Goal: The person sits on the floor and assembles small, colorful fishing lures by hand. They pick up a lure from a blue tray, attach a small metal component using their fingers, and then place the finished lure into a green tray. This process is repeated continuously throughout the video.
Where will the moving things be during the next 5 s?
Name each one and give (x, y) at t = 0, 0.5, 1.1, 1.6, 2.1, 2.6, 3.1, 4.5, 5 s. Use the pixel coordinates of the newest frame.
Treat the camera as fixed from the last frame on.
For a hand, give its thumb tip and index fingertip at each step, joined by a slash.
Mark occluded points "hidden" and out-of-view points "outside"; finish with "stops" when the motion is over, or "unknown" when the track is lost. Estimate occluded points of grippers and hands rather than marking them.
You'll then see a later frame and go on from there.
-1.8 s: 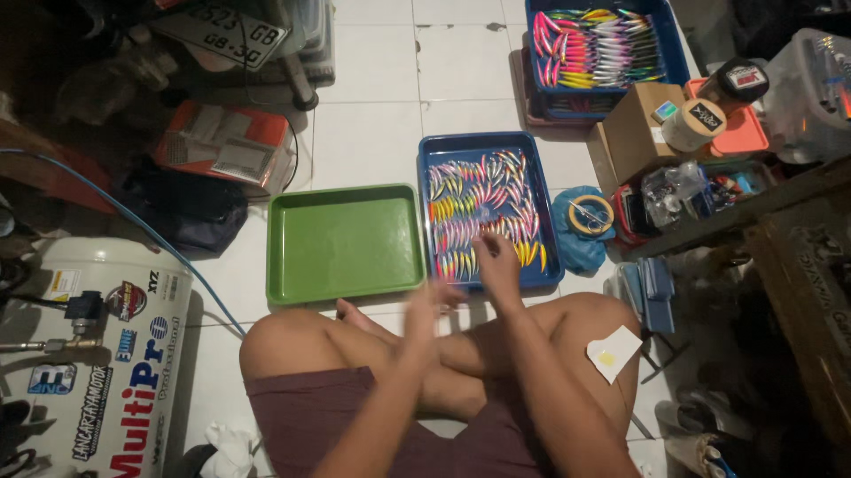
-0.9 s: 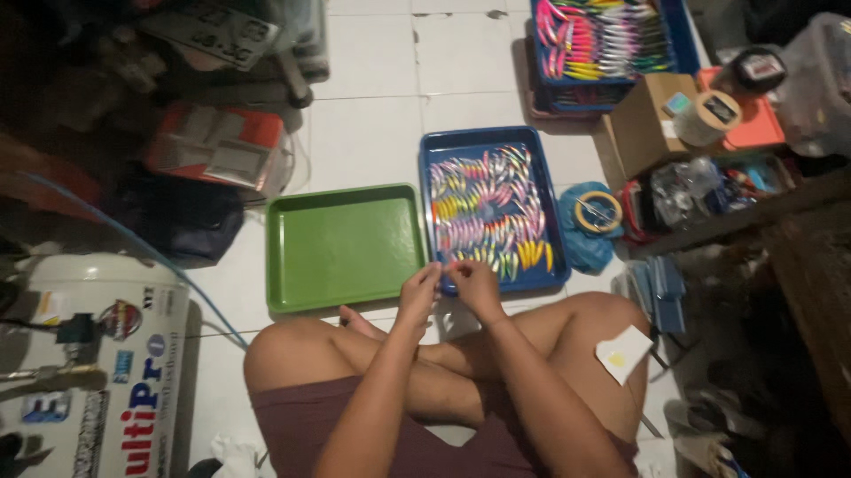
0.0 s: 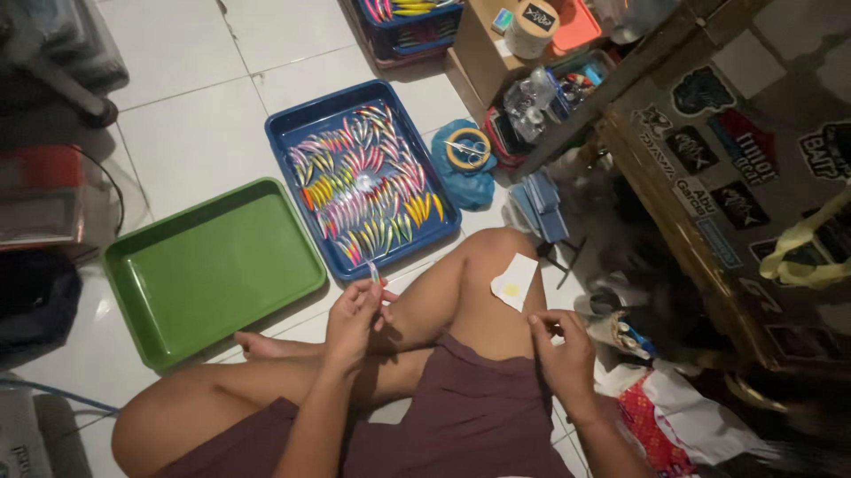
pink and blue fishing lure: (375, 278) (397, 285) (396, 286) (385, 304) (366, 305) (370, 304) (371, 302) (391, 312) (380, 310)
thin wooden toothpick: hidden hidden (524, 293) (460, 295) (375, 298) (379, 296) hidden hidden (376, 294)
left hand: (377, 284)/(383, 287) (396, 296)/(403, 295) (396, 297)/(399, 291) (393, 319)/(388, 313) (375, 319)/(371, 313) (378, 319)/(372, 313) (375, 316)/(372, 310) (381, 312)/(399, 299) (367, 315)/(388, 306)
right hand: (534, 319)/(536, 322) (535, 311)/(536, 299) (534, 299)/(534, 293) (434, 300)/(421, 286) (395, 303)/(391, 297) (398, 300)/(397, 296) (424, 291)/(419, 281) (483, 293)/(482, 290) (395, 303)/(388, 292)

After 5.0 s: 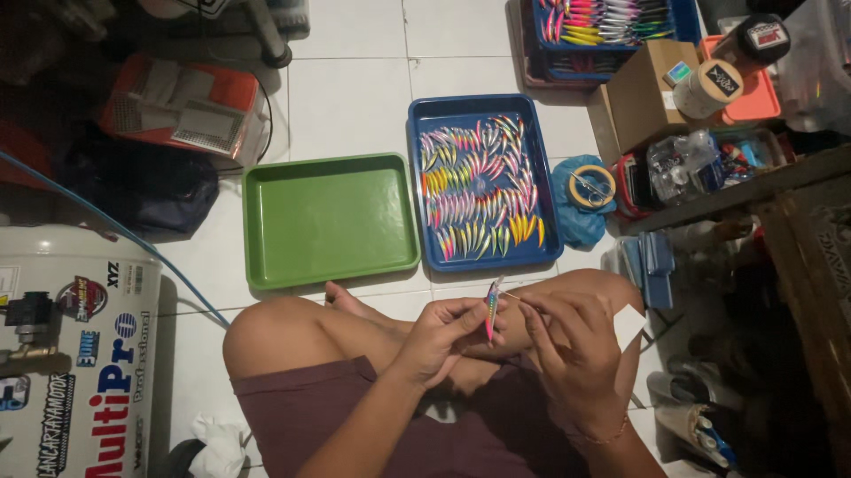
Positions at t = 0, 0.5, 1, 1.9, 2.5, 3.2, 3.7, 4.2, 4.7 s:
pink and blue fishing lure: (492, 312) (491, 310) (492, 309) (491, 310) (392, 201) (394, 179) stops
pink and purple fishing lure: (444, 246) (444, 246) (444, 246) (444, 246) (444, 246) (444, 246) (444, 246) (447, 238) (459, 291)
thin wooden toothpick: (515, 297) (512, 297) (512, 297) (512, 296) hidden hidden hidden (642, 331) (626, 340)
left hand: (484, 313)/(501, 311) (484, 312)/(499, 312) (486, 312)/(501, 305) (486, 312)/(502, 306) (394, 198)/(390, 192) (398, 183)/(402, 187) (434, 246)/(432, 244) (450, 236)/(444, 235) (464, 293)/(457, 285)
right hand: (531, 312)/(528, 299) (525, 309)/(524, 299) (527, 312)/(525, 302) (523, 315)/(525, 299) (488, 320)/(487, 316) (491, 298)/(487, 297) (602, 303)/(600, 295) (655, 341)/(655, 334) (635, 351)/(639, 348)

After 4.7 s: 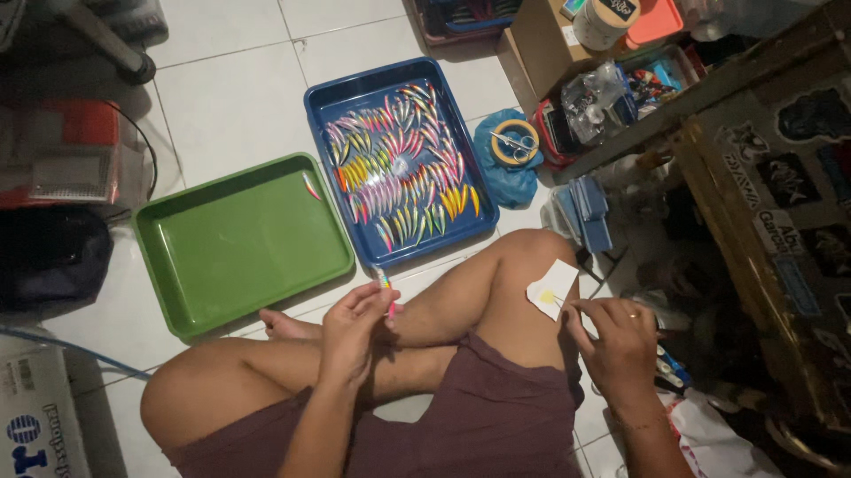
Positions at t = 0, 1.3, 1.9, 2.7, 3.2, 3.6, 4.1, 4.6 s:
thin wooden toothpick: (561, 301) (395, 285) (396, 287) (399, 290) (500, 274) (559, 301) (555, 290) (399, 284)
left hand: (390, 295)/(385, 287) (398, 305)/(391, 295) (397, 307)/(390, 296) (399, 307)/(391, 295) (402, 304)/(393, 290) (394, 295)/(399, 287) (393, 296)/(401, 288) (381, 298)/(402, 294)
right hand: (571, 310)/(574, 307) (413, 290)/(412, 286) (414, 289)/(408, 287) (417, 297)/(414, 294) (517, 286)/(516, 280) (568, 311)/(571, 306) (569, 300)/(565, 299) (417, 290)/(411, 284)

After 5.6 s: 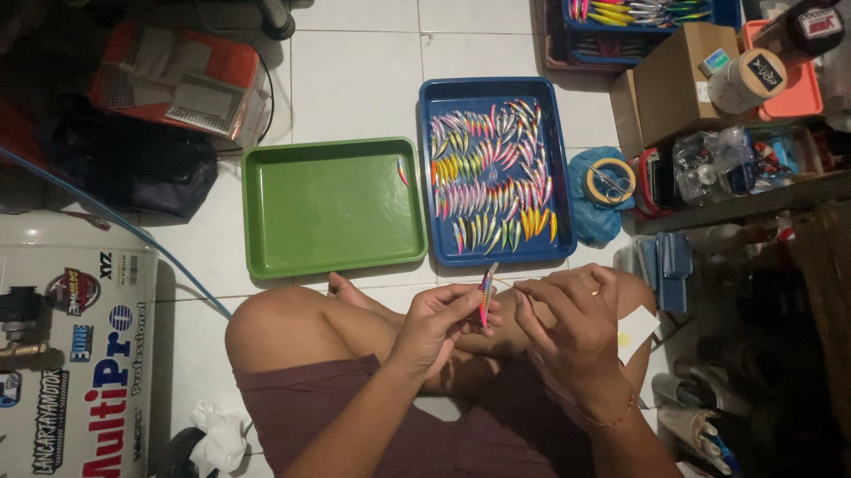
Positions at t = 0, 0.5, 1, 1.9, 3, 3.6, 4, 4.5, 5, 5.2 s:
pink and purple fishing lure: (485, 297) (487, 297) (450, 241) (393, 172) stops
pink and blue striped fishing lure: (459, 236) (459, 236) (459, 236) (459, 236) (467, 227) (470, 269) (491, 276) (501, 290) (482, 280) (484, 280)
thin wooden toothpick: (505, 281) (505, 281) (493, 271) (481, 260) (646, 333) (641, 347) (643, 350) (574, 308) (503, 279) (503, 280)
left hand: (479, 296)/(491, 298) (479, 297)/(491, 298) (445, 243)/(447, 235) (391, 168)/(391, 173) (456, 233)/(452, 233) (475, 286)/(472, 269) (491, 286)/(491, 282) (502, 304)/(496, 295) (487, 291)/(479, 289) (488, 292)/(481, 289)
right hand: (520, 292)/(517, 286) (521, 292)/(517, 288) (567, 256)/(565, 255) (491, 266)/(487, 267) (659, 350)/(661, 343) (647, 358)/(650, 355) (646, 360)/(647, 358) (586, 315)/(585, 309) (520, 288)/(517, 286) (518, 288)/(516, 286)

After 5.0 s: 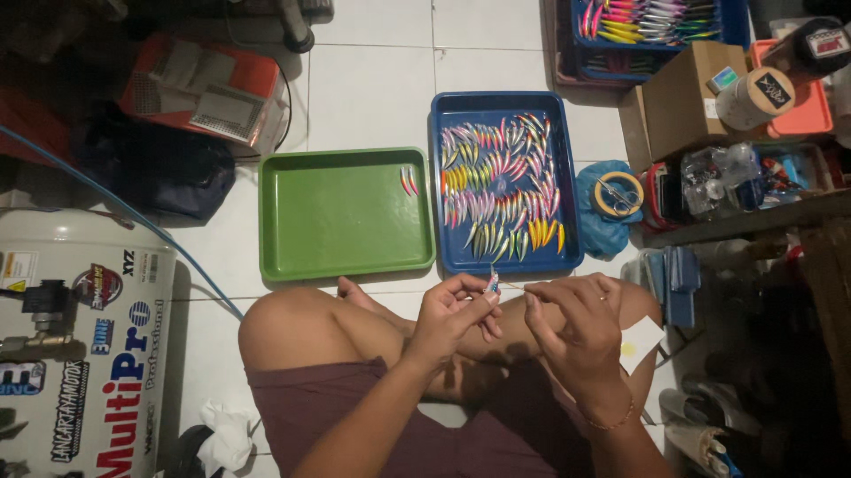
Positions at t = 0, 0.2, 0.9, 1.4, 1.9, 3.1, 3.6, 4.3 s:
pink and blue striped fishing lure: (492, 287) (494, 286) (494, 287) (496, 286) (497, 286) (508, 291) (510, 299) (508, 308)
thin wooden toothpick: (513, 285) (512, 286) (513, 288) (513, 288) (514, 290) (642, 359) (637, 341) (535, 299)
left hand: (497, 298)/(488, 295) (497, 299)/(491, 296) (498, 300)/(490, 296) (498, 300)/(491, 296) (500, 303)/(492, 296) (500, 294)/(506, 293) (502, 297)/(515, 300) (503, 305)/(515, 313)
right hand: (529, 294)/(527, 292) (527, 294)/(525, 292) (527, 298)/(525, 298) (527, 298)/(524, 296) (529, 299)/(527, 299) (652, 371)/(654, 371) (651, 348)/(648, 347) (548, 308)/(545, 307)

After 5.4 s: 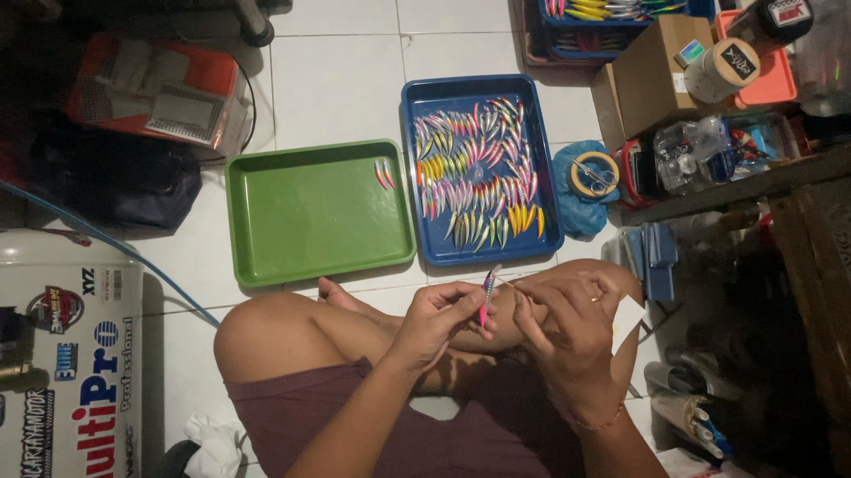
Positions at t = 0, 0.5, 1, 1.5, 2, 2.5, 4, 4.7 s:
pink and blue striped fishing lure: (487, 297) (486, 298) (484, 297) (381, 173) (364, 171) (374, 173) stops
pink-tailed fishing lure: hidden hidden hidden (451, 223) (451, 223) (451, 223) (442, 283) (476, 289)
thin wooden toothpick: (509, 285) (510, 286) (485, 283) (470, 281) (468, 277) (471, 274) (624, 311) (623, 337)
left hand: (482, 296)/(496, 297) (483, 296)/(494, 298) (479, 294)/(493, 299) (378, 177)/(369, 173) (363, 181)/(367, 178) (430, 197)/(422, 188) (446, 288)/(444, 274) (477, 294)/(480, 288)
right hand: (520, 298)/(517, 293) (522, 300)/(521, 297) (567, 274)/(562, 273) (480, 283)/(483, 279) (483, 281)/(478, 281) (484, 277)/(480, 279) (635, 317)/(635, 309) (632, 348)/(634, 343)

